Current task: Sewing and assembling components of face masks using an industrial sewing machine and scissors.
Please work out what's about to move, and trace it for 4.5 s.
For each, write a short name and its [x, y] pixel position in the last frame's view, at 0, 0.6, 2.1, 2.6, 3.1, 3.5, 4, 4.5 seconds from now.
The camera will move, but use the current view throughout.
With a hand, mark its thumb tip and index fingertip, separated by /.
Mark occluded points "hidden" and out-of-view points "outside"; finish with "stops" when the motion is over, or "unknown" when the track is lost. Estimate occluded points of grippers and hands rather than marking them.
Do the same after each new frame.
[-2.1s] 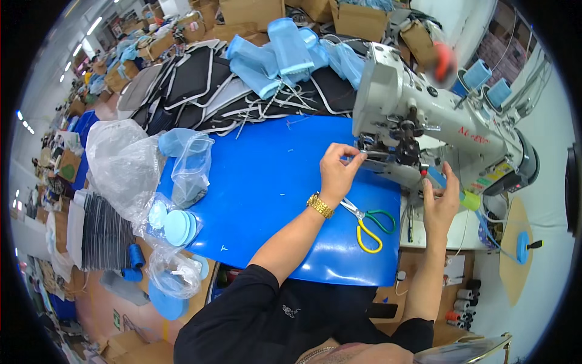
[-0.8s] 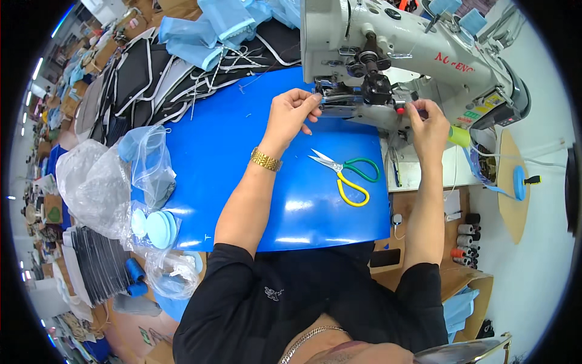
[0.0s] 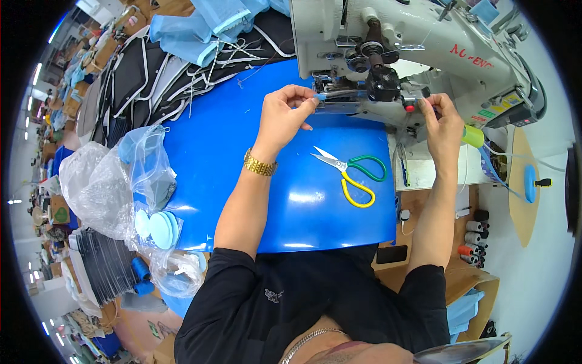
open-ended blue mesh drawstring sleeve: hidden hidden hidden hidden hidden hidden [395, 166] [265, 203]
left hand: [318, 100]/[316, 98] [327, 105]/[316, 81] [323, 93]/[317, 77] [313, 166]/[313, 151] [322, 186]/[326, 184] [339, 185]/[340, 181] [263, 180]/[272, 164] [238, 192]/[247, 177]
right hand: [422, 99]/[426, 102] [365, 193]/[370, 178] [355, 192]/[364, 176] [445, 279]/[453, 275] [456, 280]/[457, 288] [491, 294]/[496, 297] [410, 189]/[418, 173] [283, 208]/[282, 191]

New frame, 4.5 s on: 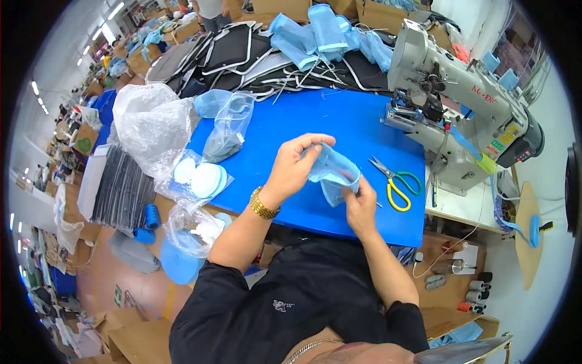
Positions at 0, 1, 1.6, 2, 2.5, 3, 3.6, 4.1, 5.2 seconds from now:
scissors with yellow and green handles: [396, 181] [396, 181] [391, 176] [367, 143] [381, 179] [378, 196] [375, 224] [373, 225] [378, 219]
open-ended blue mesh drawstring sleeve: [334, 173] [329, 178] [345, 167] [338, 187] [350, 198] [343, 207] [341, 210] [341, 211] [341, 202]
left hand: [323, 149]/[333, 142] [332, 186]/[339, 174] [355, 145]/[359, 143] [340, 170]/[350, 166] [347, 188]/[359, 177] [348, 200]/[348, 199] [349, 201]/[350, 198] [348, 203]/[350, 202] [348, 194]/[351, 190]
right hand: [342, 188]/[345, 174] [354, 214]/[356, 200] [392, 194]/[405, 175] [360, 156]/[368, 132] [363, 195]/[378, 168] [357, 213]/[370, 187] [361, 247]/[372, 211] [361, 244]/[370, 211] [364, 232]/[376, 207]

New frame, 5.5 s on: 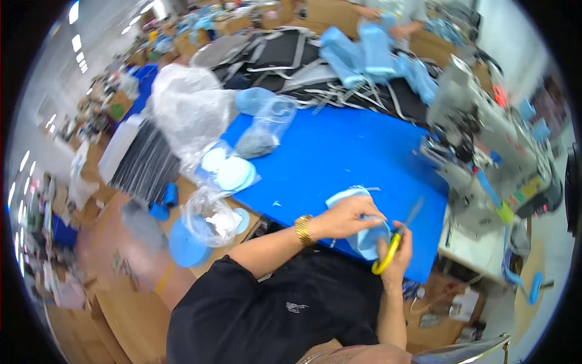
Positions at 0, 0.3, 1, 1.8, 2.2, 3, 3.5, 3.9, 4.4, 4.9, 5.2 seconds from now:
scissors with yellow and green handles: [397, 238] [403, 221] [403, 218] [386, 237] [390, 224] [381, 240] [402, 234] [418, 211] stops
open-ended blue mesh drawstring sleeve: [362, 223] [373, 215] [369, 203] [349, 212] [351, 218] [347, 214] [342, 205] [345, 210] [351, 218] [355, 223] [352, 217]
left hand: [378, 224]/[383, 220] [369, 207]/[375, 197] [367, 210]/[383, 194] [360, 234]/[366, 228] [361, 215]/[363, 217] [363, 219]/[361, 219] [366, 227]/[367, 225] [373, 235]/[377, 229] [368, 254]/[380, 247] [375, 258]/[384, 251] [373, 254]/[381, 245]
right hand: [379, 239]/[395, 223] [386, 223]/[403, 206] [392, 220]/[409, 203] [374, 241]/[388, 223] [372, 230]/[386, 213] [365, 259]/[378, 229] [395, 240]/[407, 225] [388, 241]/[402, 223] [379, 248]/[385, 233] [383, 255]/[388, 234] [384, 247]/[383, 230]

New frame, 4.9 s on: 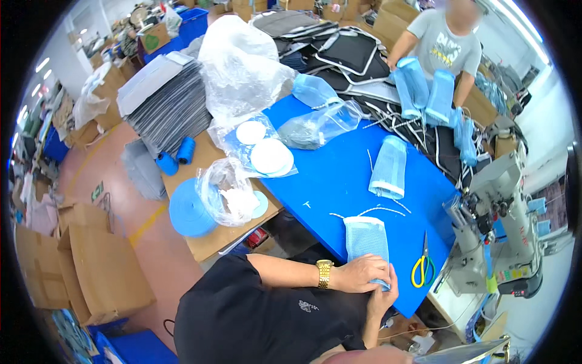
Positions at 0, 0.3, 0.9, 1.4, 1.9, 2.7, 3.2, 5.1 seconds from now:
open-ended blue mesh drawstring sleeve: [366, 246] [365, 240] [418, 229] [400, 243] [405, 250] [378, 250] [375, 252] [377, 242]
finished blue mesh drawstring pouch: [389, 167] [389, 167] [389, 167] [389, 167] [389, 167] [389, 167] [386, 146] [425, 144]
left hand: [377, 285]/[387, 280] [377, 280]/[388, 275] [427, 206]/[432, 200] [390, 230]/[397, 218] [412, 234]/[421, 228] [378, 215]/[382, 210] [373, 142]/[373, 141] [423, 125]/[422, 121]
right hand: [381, 281]/[391, 264] [383, 274]/[387, 259] [431, 236]/[441, 221] [413, 253]/[425, 243] [423, 255]/[424, 247] [395, 268]/[392, 269] [397, 271]/[395, 269] [398, 267]/[397, 268]

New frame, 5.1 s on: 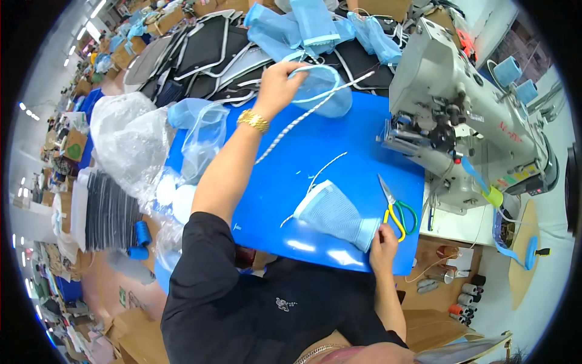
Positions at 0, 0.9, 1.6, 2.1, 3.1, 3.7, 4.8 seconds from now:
open-ended blue mesh drawstring sleeve: [336, 216] [323, 206] [334, 226] [334, 228] [333, 214] [333, 219] [327, 223]
finished blue mesh drawstring pouch: [322, 90] [360, 71] stops
left hand: [304, 72]/[304, 67] [361, 231]/[368, 211] [323, 223]/[328, 218] [323, 214]/[326, 215] [201, 201]/[183, 191] [209, 207]/[197, 195] [224, 200]/[220, 192]
right hand: [373, 230]/[373, 231] [370, 226]/[370, 219] [342, 238]/[344, 232] [340, 235]/[338, 235] [358, 221]/[356, 224] [358, 228]/[356, 227] [359, 232]/[359, 229]

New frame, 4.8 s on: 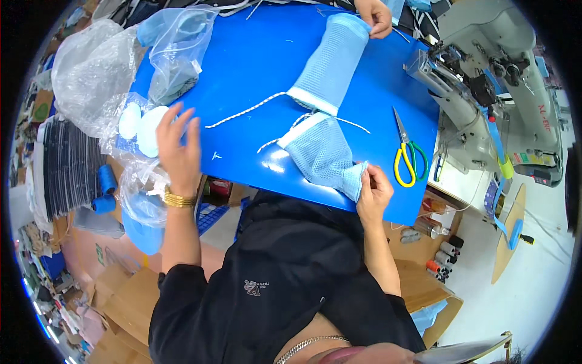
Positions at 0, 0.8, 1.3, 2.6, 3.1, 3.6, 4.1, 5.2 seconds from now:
open-ended blue mesh drawstring sleeve: [325, 155] [325, 154] [332, 154] [323, 151] [309, 160] [318, 149] stops
round light blue fabric piece: [153, 130] [153, 130] [153, 130] [219, 115] [218, 127] [245, 95] [262, 90] [317, 121]
left hand: [198, 122]/[194, 113] [320, 111]/[311, 97] [288, 133]/[287, 120] [232, 123]/[225, 116] [212, 121]/[205, 115] [236, 71]/[241, 70] [256, 78]/[255, 71] [298, 105]/[297, 95]
right hand: [362, 170]/[362, 167] [358, 169]/[358, 167] [366, 166]/[363, 162] [361, 164]/[359, 158] [342, 173]/[344, 169] [356, 161]/[356, 156] [356, 163]/[357, 159] [354, 164]/[359, 151]

